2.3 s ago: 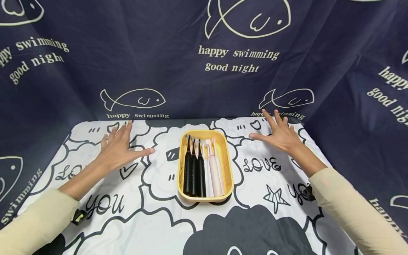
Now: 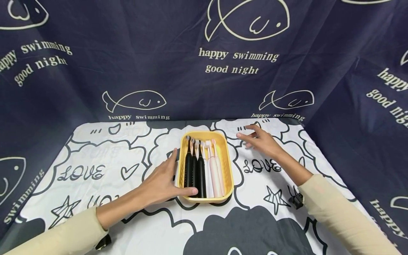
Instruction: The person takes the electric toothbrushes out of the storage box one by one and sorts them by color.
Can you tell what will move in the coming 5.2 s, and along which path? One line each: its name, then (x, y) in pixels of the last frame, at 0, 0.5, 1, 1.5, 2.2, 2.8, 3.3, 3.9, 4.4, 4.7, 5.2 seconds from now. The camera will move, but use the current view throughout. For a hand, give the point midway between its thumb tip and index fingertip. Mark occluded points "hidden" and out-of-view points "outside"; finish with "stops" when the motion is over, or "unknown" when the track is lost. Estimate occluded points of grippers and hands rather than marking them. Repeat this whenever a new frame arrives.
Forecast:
left hand: (190, 166) (195, 170) stops
right hand: (245, 130) (239, 133) (234, 141) (231, 143) (220, 148) (219, 150) (219, 151) (219, 155) (219, 153) stops

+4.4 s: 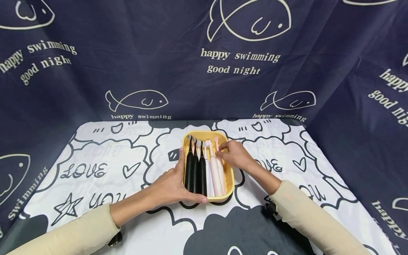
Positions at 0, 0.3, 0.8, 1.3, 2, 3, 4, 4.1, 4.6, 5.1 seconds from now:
pink electric toothbrush: (221, 167) (221, 166) (221, 166) (220, 165) (224, 159) (226, 156) (235, 138) (236, 136) (248, 127) (258, 120)
right hand: (220, 153) (221, 152) (221, 151) (221, 150) (225, 144) (229, 141) (240, 124) (243, 122) (255, 113) (266, 108)

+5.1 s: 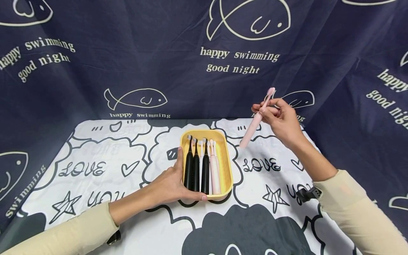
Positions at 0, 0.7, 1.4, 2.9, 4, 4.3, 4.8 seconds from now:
pink electric toothbrush: (257, 119) (269, 113) (280, 111) (291, 111) stops
right hand: (265, 107) (278, 101) (290, 99) (301, 101) (300, 106) (299, 108) (298, 115)

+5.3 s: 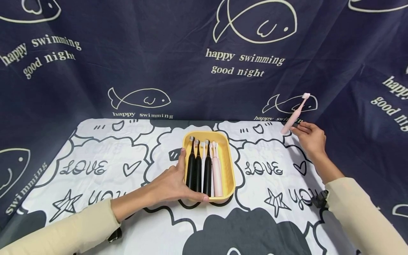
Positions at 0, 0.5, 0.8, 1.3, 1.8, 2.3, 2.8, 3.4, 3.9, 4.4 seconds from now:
right hand: (300, 124) (296, 129) (288, 131) (274, 132) (259, 134) (249, 137) (241, 139) (233, 139) (224, 141) (216, 148)

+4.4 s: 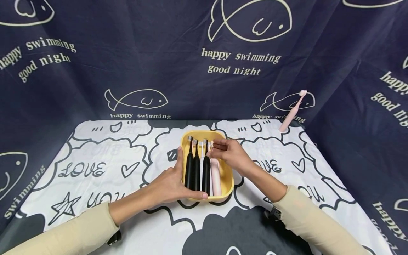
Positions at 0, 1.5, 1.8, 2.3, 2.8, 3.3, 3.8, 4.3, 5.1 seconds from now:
pink electric toothbrush: (215, 169) (210, 165) (208, 164) (211, 162) (217, 157) (225, 146) (234, 135) (246, 128) (263, 119)
right hand: (214, 147) (207, 153) (205, 156) (211, 157) (219, 151) (228, 139) (237, 128) (250, 122) (268, 115)

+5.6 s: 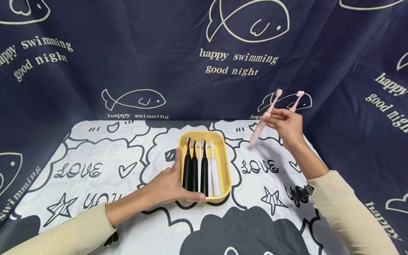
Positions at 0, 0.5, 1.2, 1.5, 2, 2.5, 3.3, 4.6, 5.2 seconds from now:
right hand: (271, 115) (273, 116) (277, 114) (277, 112) (276, 112) (274, 113) (275, 116) (282, 123) (267, 128)

